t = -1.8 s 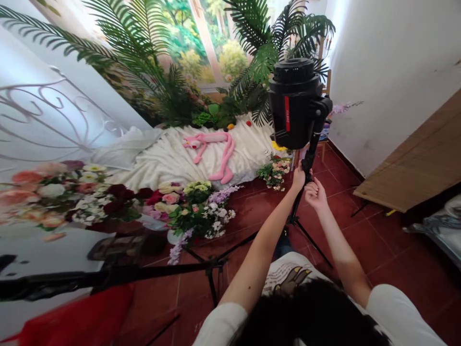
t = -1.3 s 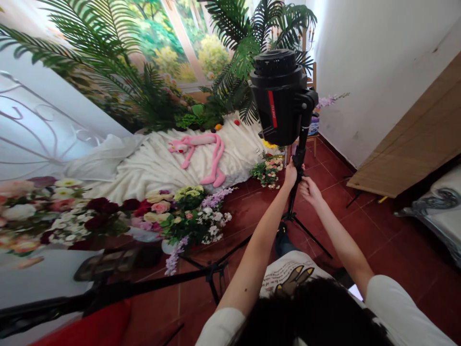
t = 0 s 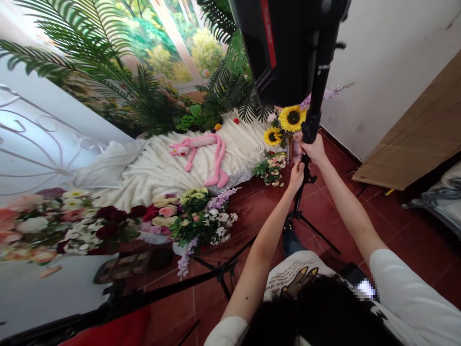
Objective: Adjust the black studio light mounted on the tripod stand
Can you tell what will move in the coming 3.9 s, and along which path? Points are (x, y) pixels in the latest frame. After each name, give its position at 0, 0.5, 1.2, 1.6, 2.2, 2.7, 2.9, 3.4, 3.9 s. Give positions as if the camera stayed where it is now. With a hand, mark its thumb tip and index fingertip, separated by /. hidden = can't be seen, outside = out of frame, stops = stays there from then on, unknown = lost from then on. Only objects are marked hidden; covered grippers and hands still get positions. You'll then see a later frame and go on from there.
black studio light with red stripe on tripod stand: (292, 48) (295, 33) (295, 30) (293, 30) (293, 26) (291, 30) (291, 32) (271, 246) (271, 246)
left hand: (303, 159)/(307, 165) (303, 161)/(308, 170) (303, 159)/(308, 170) (304, 159)/(308, 170) (303, 162)/(308, 170) (303, 161)/(307, 170) (302, 167)/(307, 168) (250, 240)/(253, 241) (100, 330)/(113, 317)
right hand: (292, 136)/(298, 142) (302, 131)/(305, 129) (308, 179)/(318, 184) (311, 171)/(318, 185) (309, 179)/(313, 184) (311, 169)/(312, 183) (313, 168)/(314, 182) (319, 172)/(315, 186) (225, 223)/(238, 226)

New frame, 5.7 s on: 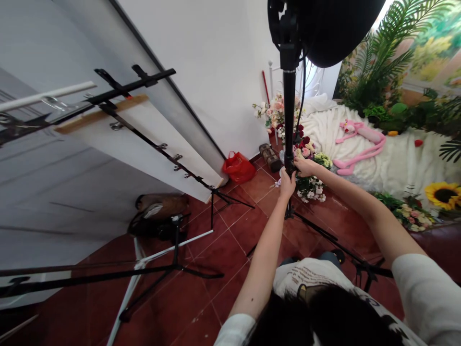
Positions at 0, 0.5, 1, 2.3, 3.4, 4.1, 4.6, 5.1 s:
black round reflector lamp on tripod stand: (290, 91) (290, 91) (290, 87) (290, 62) (289, 71) (290, 74) stops
left hand: (295, 171)/(291, 168) (295, 171)/(290, 168) (296, 173)/(293, 166) (291, 171)/(291, 169) (293, 171)/(291, 169) (294, 171)/(291, 169) (293, 171)/(291, 169) (293, 190)/(286, 182)
right hand: (298, 171)/(294, 166) (301, 182)/(297, 179) (276, 161)/(281, 165) (296, 169)/(292, 165) (291, 162)/(290, 165) (297, 159)/(299, 167) (295, 161)/(300, 165) (343, 238)/(343, 238)

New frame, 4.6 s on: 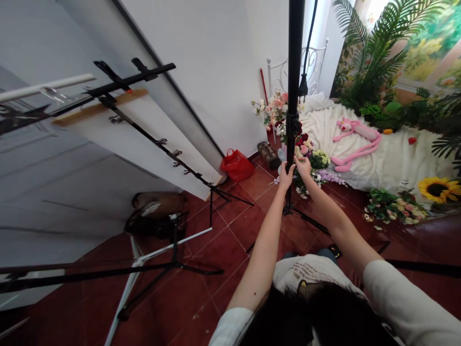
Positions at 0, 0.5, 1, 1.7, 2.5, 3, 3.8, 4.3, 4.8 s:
black studio light with red stripe on tripod stand: (429, 267) (429, 267) (429, 267) hidden hidden hidden outside outside outside
black round reflector lamp on tripod stand: (294, 67) (296, 67) (349, 186) stops
left hand: (293, 165)/(291, 163) (292, 184)/(285, 177) (391, 209)/(389, 210) outside outside outside outside outside outside
right hand: (295, 156)/(299, 160) (341, 228)/(341, 229) (406, 287)/(403, 286) outside outside outside outside outside outside

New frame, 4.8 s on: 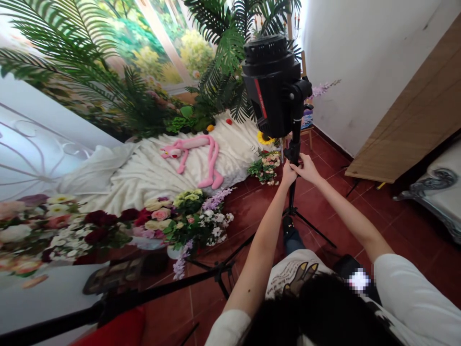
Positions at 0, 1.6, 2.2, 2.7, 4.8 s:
black studio light with red stripe on tripod stand: (274, 88) (264, 93) (263, 92) (263, 93) (255, 219)
right hand: (291, 165)/(291, 157) (301, 176)/(304, 170) (300, 173)/(305, 174) (296, 173)/(306, 175) (113, 281)/(101, 291)

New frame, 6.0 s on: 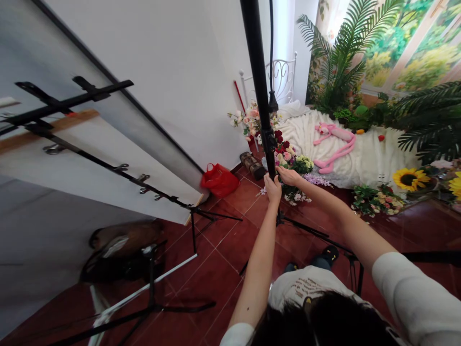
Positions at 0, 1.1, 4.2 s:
right hand: (280, 175)/(276, 171) (286, 188)/(283, 174) (269, 181)/(273, 177)

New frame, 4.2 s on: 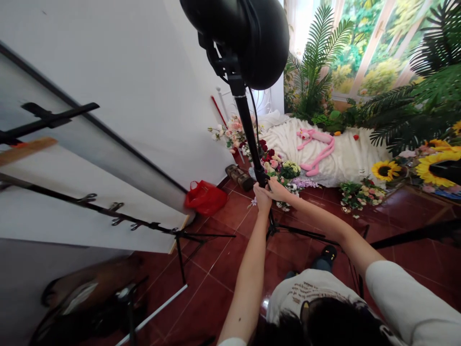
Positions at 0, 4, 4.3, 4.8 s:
black round reflector lamp on tripod stand: (239, 91) (247, 111) (245, 112) (239, 110)
left hand: (267, 185)/(262, 182) (267, 184)/(262, 181) (267, 183)/(262, 181) (268, 195)/(262, 192)
right hand: (258, 188)/(262, 184) (265, 177)/(269, 175) unknown

